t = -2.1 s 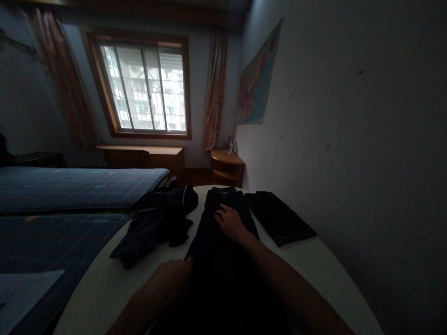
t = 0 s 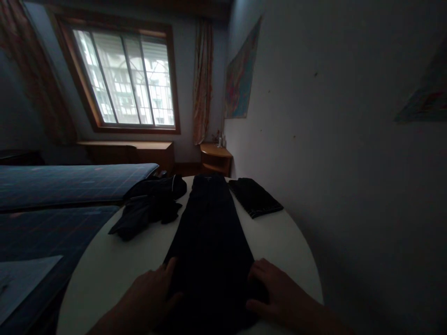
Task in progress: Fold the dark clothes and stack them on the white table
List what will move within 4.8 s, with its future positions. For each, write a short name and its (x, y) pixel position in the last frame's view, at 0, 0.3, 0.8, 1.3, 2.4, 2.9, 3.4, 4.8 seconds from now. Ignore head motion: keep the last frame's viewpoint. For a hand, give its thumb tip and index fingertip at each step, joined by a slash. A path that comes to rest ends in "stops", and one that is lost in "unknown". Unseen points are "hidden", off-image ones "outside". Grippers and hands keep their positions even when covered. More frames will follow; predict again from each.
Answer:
left hand: (174, 292)/(178, 260) (148, 312)/(160, 285) (152, 300)/(164, 276) (144, 295)/(159, 283) (181, 304)/(198, 265) (186, 298)/(204, 274) unknown
right hand: (247, 299)/(249, 286) (256, 290)/(255, 289) (269, 302)/(258, 280) (272, 311)/(259, 295) (207, 217)/(207, 212) (206, 201)/(209, 202) (208, 199)/(208, 193) (225, 253)/(215, 253)

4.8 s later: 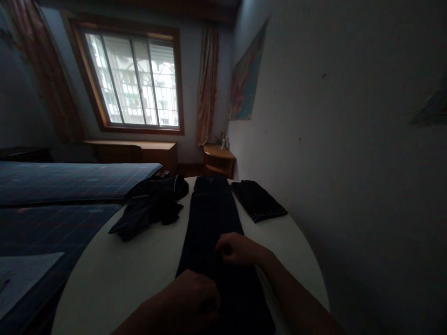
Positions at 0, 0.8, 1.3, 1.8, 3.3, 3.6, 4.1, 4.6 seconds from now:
dark navy polo shirt: (214, 234) (214, 233) (216, 237) (216, 237) (212, 225) stops
left hand: (209, 317)/(216, 313) (209, 322)/(224, 311) (221, 326)/(243, 295) (227, 329)/(235, 324) (216, 265)/(224, 246) (219, 268)/(226, 251) (217, 266)/(226, 246) (217, 271)/(225, 245)
right hand: (226, 258)/(216, 257) (213, 246)/(215, 249) (210, 248)/(207, 231) (219, 314)/(212, 269) (190, 191)/(194, 187) (189, 187)/(192, 187) (219, 185)/(216, 184) (222, 186)/(221, 185)

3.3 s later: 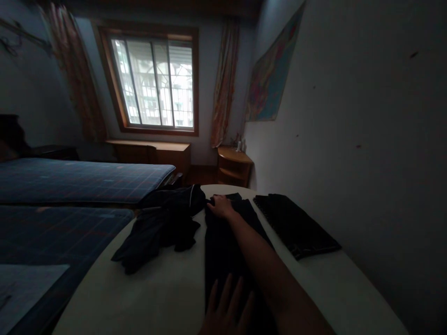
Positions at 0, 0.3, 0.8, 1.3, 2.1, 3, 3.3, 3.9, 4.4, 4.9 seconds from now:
left hand: (243, 320)/(255, 294) (246, 320)/(254, 296) (246, 326)/(259, 298) outside/(257, 294) outside/(258, 295) outside/(263, 302) outside/(263, 303) outside/(264, 305) outside outside
right hand: (207, 204)/(211, 199) (205, 200)/(208, 199) (240, 199)/(237, 197) (245, 200)/(243, 199) (228, 215)/(229, 206) (241, 207)/(240, 204) (239, 213)/(236, 205) (229, 236)/(233, 222) (229, 216)/(232, 207) (248, 321)/(233, 287)

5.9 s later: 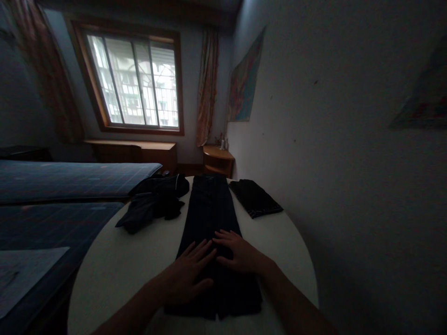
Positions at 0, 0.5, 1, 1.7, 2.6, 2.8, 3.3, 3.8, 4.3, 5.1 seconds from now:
left hand: (211, 285)/(220, 251) (192, 242)/(199, 233) (189, 247)/(197, 233) (194, 301)/(209, 273) (164, 288)/(189, 284) (157, 291)/(186, 278) (162, 297)/(193, 275) (161, 310)/(198, 296) (179, 262)/(186, 253) (200, 192)/(198, 191)
right hand: (218, 261)/(212, 240) (215, 252)/(204, 243) (215, 268)/(211, 267) (219, 306)/(207, 289) (260, 304)/(231, 290) (261, 305)/(230, 285) (241, 288)/(233, 285) (250, 308)/(228, 297) (254, 262)/(244, 267) (227, 198)/(226, 188)

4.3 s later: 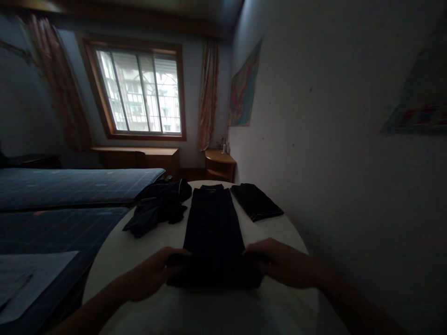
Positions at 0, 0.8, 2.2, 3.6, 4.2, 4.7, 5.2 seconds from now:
dark navy polo shirt: (214, 238) (215, 224) (213, 259) (212, 252) (214, 244) (212, 247) (212, 247)
left hand: (182, 264)/(189, 255) (202, 196)/(200, 195) outside (180, 267)/(186, 263) (193, 203)/(196, 202) (192, 207)/(193, 199) (191, 209)/(189, 198)
right hand: (253, 263)/(244, 268) (228, 202)/(226, 193) outside (235, 264)/(230, 254) (231, 204)/(228, 204) (226, 206)/(221, 204) (232, 206)/(225, 195)

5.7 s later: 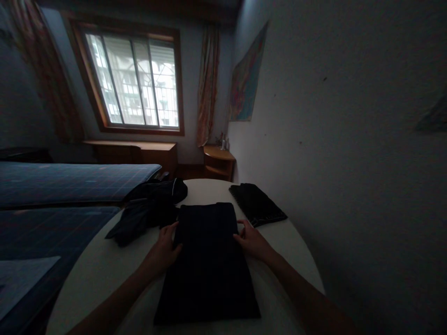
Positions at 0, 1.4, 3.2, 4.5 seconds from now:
dark navy polo shirt: (207, 257) (207, 257) (211, 283) (211, 283)
left hand: (180, 243)/(179, 222) (161, 310)/(173, 287) (199, 273)/(206, 250) (206, 241)/(205, 226)
right hand: (235, 236)/(236, 223) (253, 294)/(243, 286) unknown

